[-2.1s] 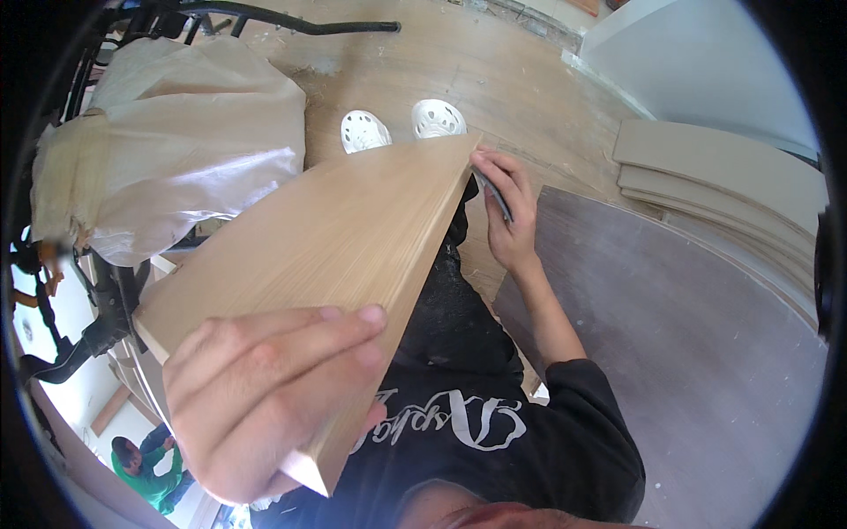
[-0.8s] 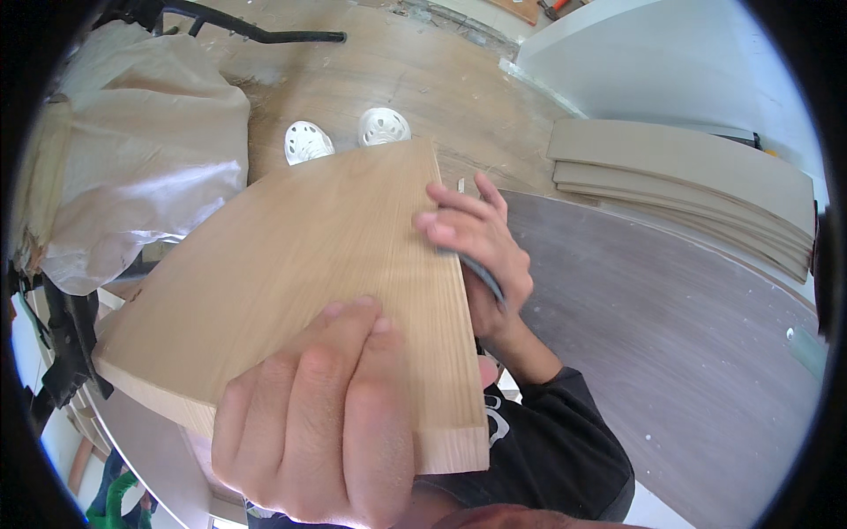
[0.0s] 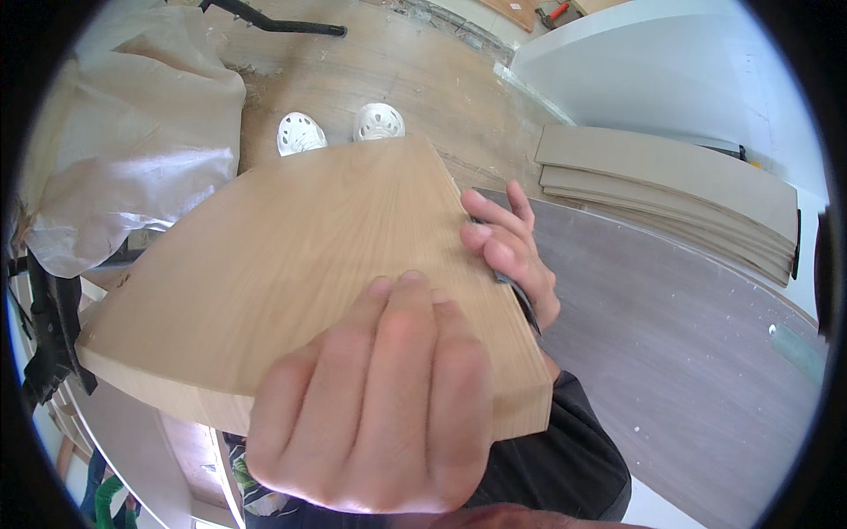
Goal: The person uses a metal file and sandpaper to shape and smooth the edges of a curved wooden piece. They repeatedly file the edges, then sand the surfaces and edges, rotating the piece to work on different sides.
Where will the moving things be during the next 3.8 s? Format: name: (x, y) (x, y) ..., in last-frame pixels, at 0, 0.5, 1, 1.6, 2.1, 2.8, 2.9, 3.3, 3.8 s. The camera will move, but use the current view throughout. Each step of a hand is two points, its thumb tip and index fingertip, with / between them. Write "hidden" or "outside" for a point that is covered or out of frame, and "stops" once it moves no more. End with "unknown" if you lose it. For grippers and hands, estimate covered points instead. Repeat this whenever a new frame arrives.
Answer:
light wooden board: (324, 258) (314, 263) (295, 278) (291, 273) (310, 291) (415, 231) (415, 229) (355, 260) (332, 274)
dark gray sandpaper: (510, 282) (522, 301) (541, 331) (523, 348) (629, 245) (433, 173) (435, 173) (449, 171) (459, 188)
left hand: (514, 326)/(422, 305) (436, 308)/(422, 294) (419, 303)/(417, 326) (398, 308)/(403, 312) (419, 354)/(446, 311) (416, 246)/(402, 207) (431, 223)/(417, 197) (452, 196)/(430, 172) (427, 199)/(427, 194)
right hand: (461, 261)/(459, 226) (491, 342)/(481, 259) (512, 318)/(484, 277) (494, 315)/(485, 268) (611, 243)/(652, 177) (427, 184)/(440, 153) (429, 183)/(440, 154) (436, 176)/(441, 145) (441, 190)/(439, 154)

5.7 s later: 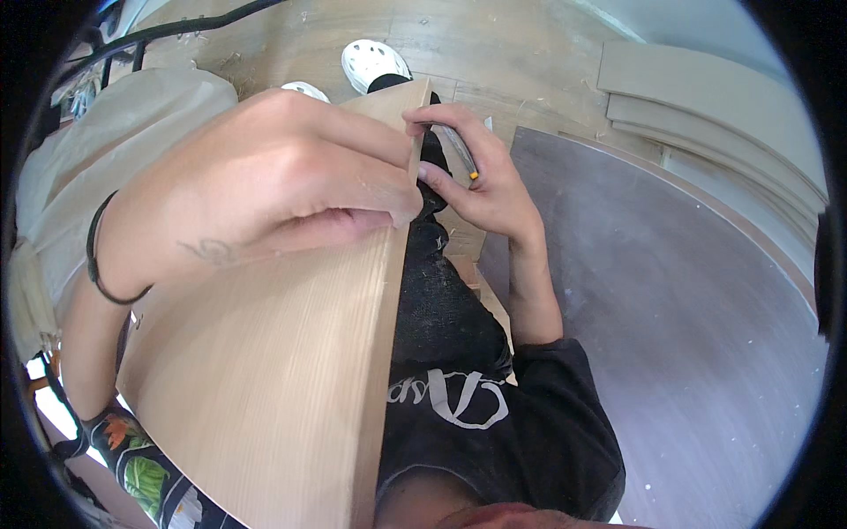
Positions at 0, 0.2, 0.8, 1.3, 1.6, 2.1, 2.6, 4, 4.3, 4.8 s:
light wooden board: (285, 311) (275, 320) (268, 320) (273, 301) (259, 307) (249, 306) (274, 296) (255, 290) (254, 281) (261, 286)
dark gray sandpaper: (454, 148) (448, 151) (439, 176) (439, 176) (441, 199) (451, 167) (466, 161) (462, 160) (463, 208) (464, 182)
left hand: (366, 237)/(385, 210) (358, 219)/(369, 198) (354, 175)/(364, 164) (342, 197)/(352, 178) (334, 201)/(331, 189) (330, 434)/(322, 303) (303, 431)/(337, 292) (342, 464)/(366, 310) (335, 454)/(346, 306) (351, 462)/(369, 313)
right hand: (424, 170)/(410, 117) (429, 167)/(403, 120) (416, 173)/(396, 130) (413, 181)/(395, 134) (420, 185)/(390, 154) (430, 170)/(403, 146) (445, 166)/(415, 141) (449, 177)/(419, 160) (440, 196)/(414, 188) (446, 189)/(417, 165)

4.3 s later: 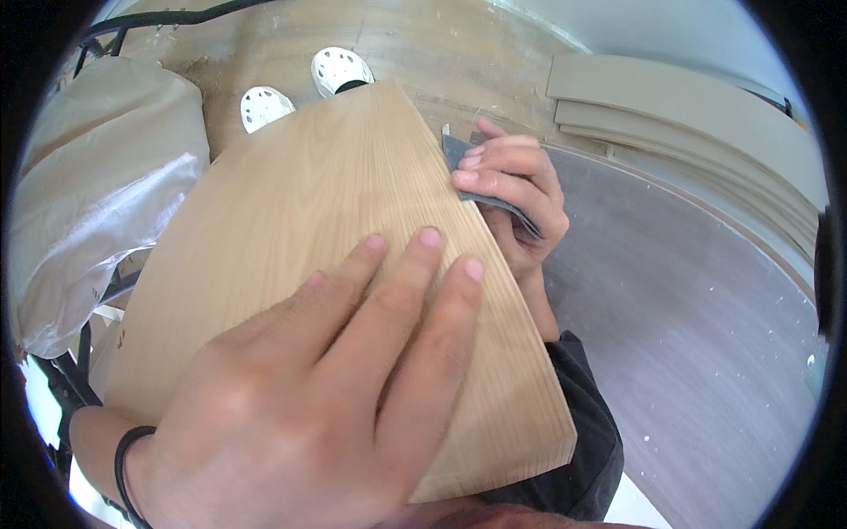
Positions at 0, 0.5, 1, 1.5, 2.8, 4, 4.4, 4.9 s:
light wooden board: (337, 251) (347, 255) (365, 280) (357, 283) (348, 287) (366, 282) (379, 300) (385, 304)
dark gray sandpaper: (487, 196) (481, 177) (522, 147) (501, 171) (494, 223) (485, 154) (495, 148) (486, 152)
left hand: (427, 425)/(467, 256) (447, 427)/(482, 262) (410, 338)/(441, 207) (362, 193)/(459, 194) (393, 161)/(432, 144) (448, 112)/(430, 122) (445, 107)/(435, 127) (448, 104)/(442, 123)
right hand: (458, 189)/(454, 177) (458, 184)/(447, 159) (518, 132)/(515, 108) (495, 156)/(490, 136) (482, 221)/(466, 185) (472, 154)/(453, 125) (494, 156)/(462, 126) (489, 168)/(454, 142)

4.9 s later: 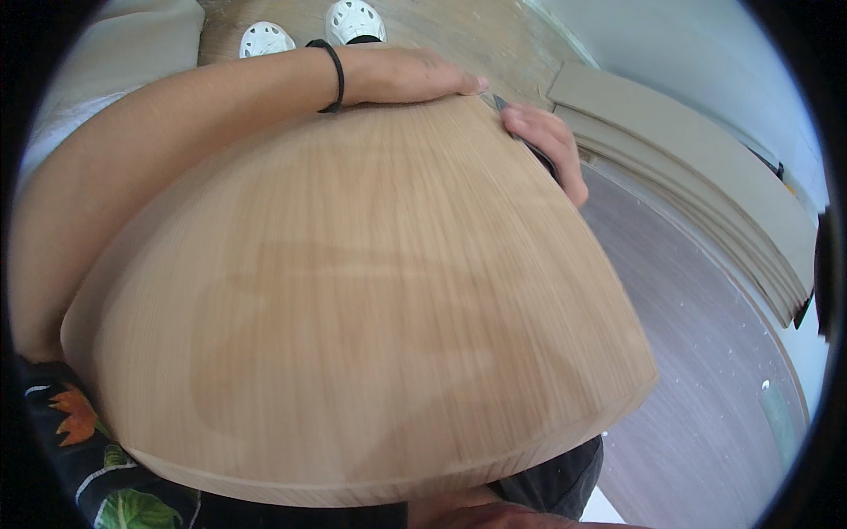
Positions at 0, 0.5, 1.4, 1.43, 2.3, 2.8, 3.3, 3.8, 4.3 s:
light wooden board: (368, 271) (361, 267) (374, 248) (376, 248) (338, 234) (261, 230) (282, 187) (291, 182) (291, 183)
dark gray sandpaper: (527, 138) (526, 137) (612, 204) (610, 203) (521, 108) (424, 80) (409, 90) (416, 91) (418, 92)
left hand: (482, 82)/(461, 99) (482, 84)/(459, 98) (525, 142)/(514, 140) (524, 145)/(513, 142) (431, 69)/(427, 72) (392, 77)/(390, 77) (396, 61)/(397, 61) (389, 61)/(400, 63) (384, 70)/(393, 68)
right hand: (520, 153)/(504, 120) (519, 152)/(505, 120) (617, 221)/(647, 193) (616, 221)/(646, 192) (517, 103)/(520, 78) (422, 79)/(406, 50) (429, 94)/(401, 75) (426, 98)/(396, 76) (420, 115)/(391, 99)

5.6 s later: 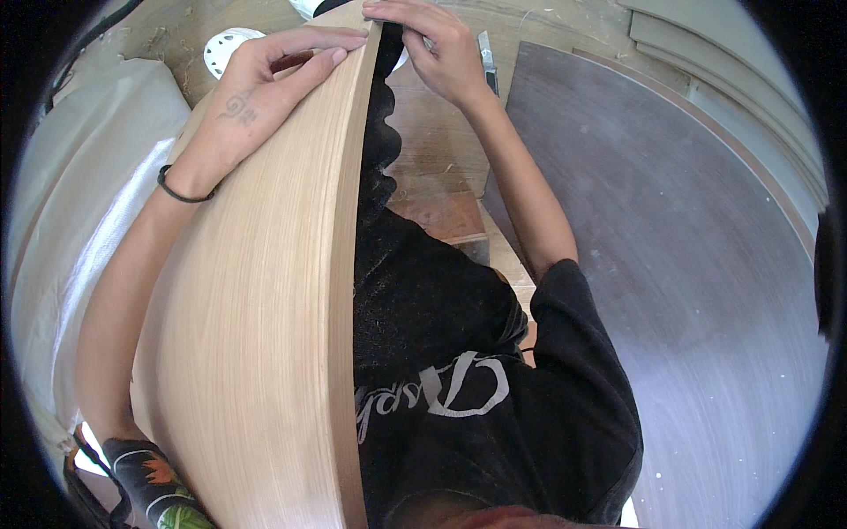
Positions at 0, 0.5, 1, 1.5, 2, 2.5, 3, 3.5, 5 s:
light wooden board: (265, 245) (254, 238) (254, 235) (254, 235) (189, 337) (202, 444) (214, 478) (229, 514) (221, 499)
dark gray sandpaper: (397, 28) (385, 52) (379, 55) (368, 65) (329, 180) (264, 301) (271, 391) (295, 357) (349, 511)
left hand: (340, 57)/(362, 45) (260, 115)/(317, 100) (221, 164)/(294, 142) (221, 166)/(295, 141) outside/(251, 459) (311, 512)/outside (321, 510)/outside (345, 526)/outside outside
right hand: (406, 23)/(377, 4) (402, 48)/(353, 33) (393, 62)/(343, 55) (385, 83)/(324, 85) (345, 224)/(275, 258) (300, 317)/(219, 352) (290, 400)/(238, 423) (357, 356)/(271, 392) (428, 501)/(337, 528)

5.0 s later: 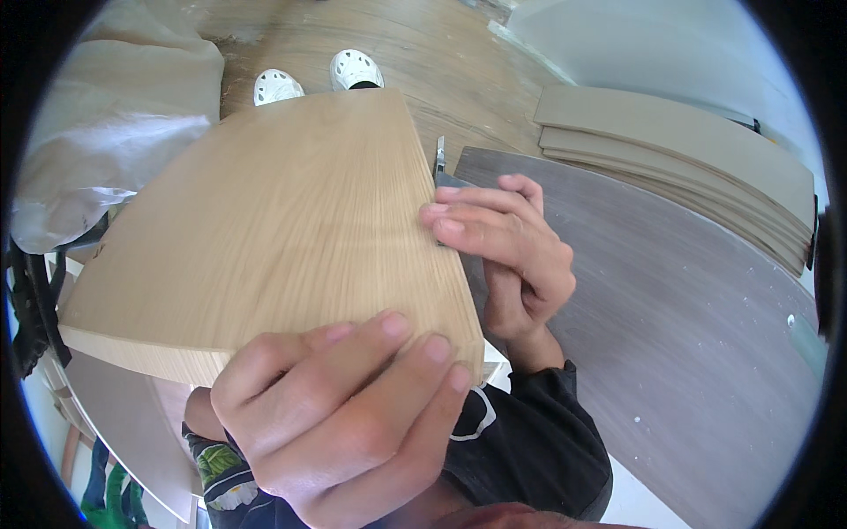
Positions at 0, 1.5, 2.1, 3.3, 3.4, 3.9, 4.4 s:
light wooden board: (298, 231) (271, 243) (284, 212) (305, 263) (309, 261) (322, 291) (339, 278)
dark gray sandpaper: (457, 198) (496, 276) (521, 219) hidden hidden (401, 242) (473, 242)
left hand: (433, 389)/(448, 381) (436, 385)/(451, 364) (372, 354)/(381, 242) (311, 365)/(309, 286) (308, 365)/(307, 295) (309, 373)/(303, 361) (319, 356)/(349, 307)
right hand: (481, 262)/(433, 248) (528, 309)/(498, 316) (513, 214)/(503, 170) (359, 433)/(314, 436) (401, 384)/(355, 360) (405, 218)/(410, 194) (446, 229)/(453, 207)

